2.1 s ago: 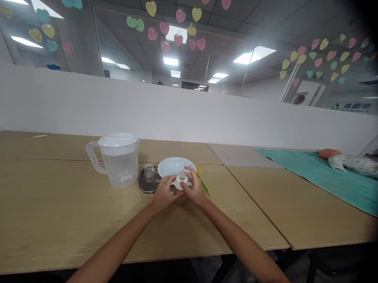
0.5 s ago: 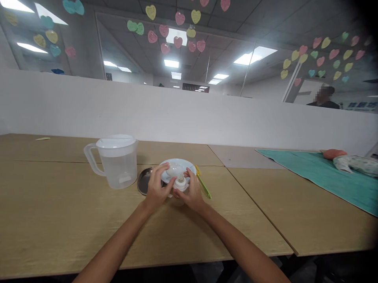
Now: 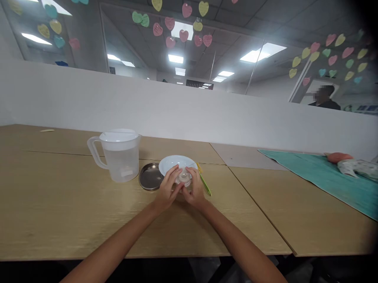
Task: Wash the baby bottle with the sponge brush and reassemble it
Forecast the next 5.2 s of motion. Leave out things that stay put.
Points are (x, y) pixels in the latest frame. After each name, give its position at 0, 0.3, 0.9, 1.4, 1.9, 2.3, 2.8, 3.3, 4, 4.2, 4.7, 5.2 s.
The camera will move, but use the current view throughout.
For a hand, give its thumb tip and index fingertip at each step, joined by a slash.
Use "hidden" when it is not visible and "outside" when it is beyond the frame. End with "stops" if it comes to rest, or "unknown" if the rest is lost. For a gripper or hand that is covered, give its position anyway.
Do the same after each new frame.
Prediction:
clear dome bottle cap: (184, 175) (184, 175) (185, 175) (185, 177) (187, 175) (189, 171) (205, 165) (195, 170) (175, 166) stops
left hand: (182, 184)/(182, 170) (181, 184)/(180, 168) (181, 183)/(180, 169) (180, 184)/(179, 170) (185, 189)/(183, 175) stops
right hand: (184, 185)/(186, 169) (185, 185)/(188, 170) (186, 179)/(189, 167) (185, 179)/(187, 167) (183, 179)/(187, 167) (186, 176)/(191, 163) (199, 170)/(209, 158) (195, 175)/(190, 164) (192, 171)/(190, 161) (193, 170)/(190, 161) (182, 180)/(184, 165) (188, 179)/(188, 163)

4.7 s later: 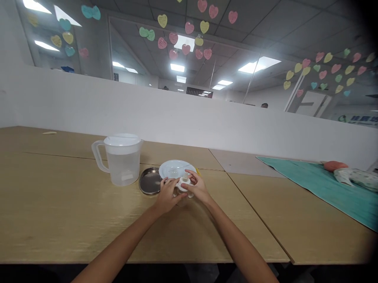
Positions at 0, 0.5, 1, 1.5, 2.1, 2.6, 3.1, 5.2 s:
white screw collar: (184, 184) (184, 184) (184, 186) (197, 155) (182, 169) (167, 168) (168, 176) (175, 179)
left hand: (186, 194)/(182, 180) (185, 196)/(179, 174) (185, 197)/(179, 175) (185, 196)/(181, 176) (186, 196)/(183, 178) (171, 182)/(165, 167) (168, 181)/(167, 169) (115, 142)/(111, 149)
right hand: (182, 185)/(185, 171) (188, 185)/(188, 168) (186, 186)/(182, 178) (201, 154)/(198, 151) (181, 161)/(180, 167) (166, 169)/(164, 164) (160, 178)/(163, 173) (215, 182)/(213, 184)

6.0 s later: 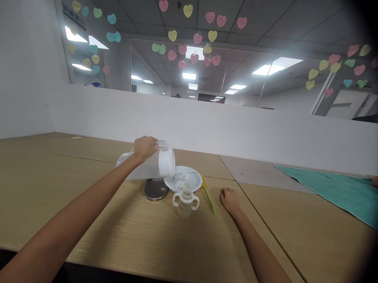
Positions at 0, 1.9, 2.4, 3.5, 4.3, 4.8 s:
translucent water pitcher: (149, 164) hidden hidden (128, 167) stops
yellow sponge brush with green handle: (208, 193) (208, 193) (208, 193) (204, 186) (212, 183) (198, 176)
right hand: (222, 192)/(222, 193) (222, 193)/(222, 193) (215, 190)/(215, 194) (204, 193)/(204, 195) (216, 189)/(212, 191) (207, 185)/(204, 185)

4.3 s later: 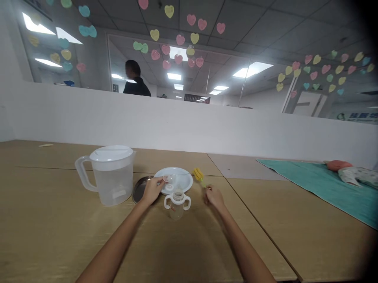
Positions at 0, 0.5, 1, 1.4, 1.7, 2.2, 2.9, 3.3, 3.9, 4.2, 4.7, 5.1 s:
clear dome bottle cap: (171, 178) (171, 178) (171, 178) hidden hidden hidden hidden hidden hidden (172, 169) (167, 179) (163, 178)
yellow sponge brush with green handle: (203, 183) (191, 177) (201, 174) (184, 181) (185, 181) (183, 180) (187, 183) (191, 180) (193, 178) (194, 177) (184, 185) (182, 183)
clear bottle straw with white weight: hidden hidden hidden hidden hidden (162, 174) (155, 170) (148, 180) (140, 188) stops
left hand: (166, 179)/(168, 181) (164, 180)/(167, 183) (165, 181)/(168, 186) (165, 181)/(168, 187) (165, 181)/(168, 183) (163, 176)/(166, 175) (157, 172)/(155, 170) (149, 180)/(148, 178) (175, 175)/(170, 173) (172, 173)/(169, 169) (164, 186)/(170, 183) (164, 177)/(165, 173)
right hand: (206, 188)/(203, 190) (198, 184)/(195, 185) (207, 183)/(204, 180) (195, 189)/(190, 183) (197, 186)/(193, 182) (196, 188)/(189, 182) (197, 187)/(192, 182) (200, 187)/(196, 182) (201, 187)/(198, 181) (202, 185)/(199, 179) (196, 191)/(189, 184) (200, 188)/(189, 184)

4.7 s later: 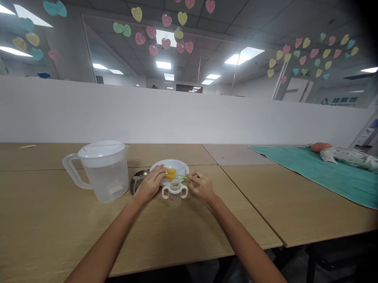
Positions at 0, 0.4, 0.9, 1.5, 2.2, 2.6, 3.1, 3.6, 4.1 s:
clear dome bottle cap: (163, 172) (159, 171) (144, 168) (145, 175) stops
yellow sponge brush with green handle: (180, 176) (178, 175) (186, 168) (183, 172) (192, 164) (189, 168) (185, 172) stops
left hand: (160, 179)/(166, 176) (159, 171)/(160, 166) (145, 171)/(145, 161) (147, 180)/(150, 171) (177, 176)/(178, 176) (167, 167)/(168, 161) (151, 170)/(153, 168) (145, 182)/(146, 182) (169, 180)/(168, 182)
right hand: (192, 181)/(185, 175) (196, 178)/(185, 175) (200, 177)/(191, 170) (198, 178)/(188, 173) (203, 172)/(198, 167) (201, 173)/(195, 170) stops

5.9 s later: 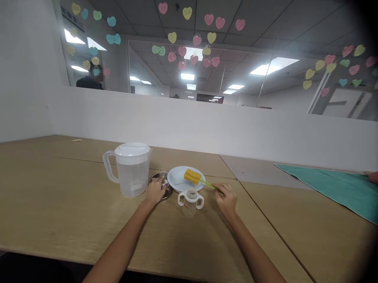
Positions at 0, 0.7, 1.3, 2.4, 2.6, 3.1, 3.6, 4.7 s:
clear baby bottle with white handles: (190, 204) (192, 205) (168, 176) (174, 178) (172, 176) (171, 176) (192, 201) (190, 202)
yellow sponge brush with green handle: (204, 182) (212, 173) (195, 171) (185, 173) (197, 172) (215, 169) (209, 191) hidden
thin wire straw brush: (181, 183) (181, 183) (181, 183) (181, 183) (181, 183) (181, 183) (181, 183) (185, 171)
left hand: (165, 184)/(165, 179) (200, 209)/(196, 192) (178, 174)/(174, 162) (183, 181)/(182, 168) (180, 178)/(183, 167) (181, 176)/(176, 167) (201, 208)/(197, 186) (156, 186)/(157, 185)
right hand: (218, 189)/(212, 186) (221, 186)/(218, 179) (213, 170)/(205, 169) (195, 169)/(191, 171) (212, 171)/(204, 173) (220, 173)/(219, 170) (207, 189)/(209, 189) (190, 165)/(188, 164)

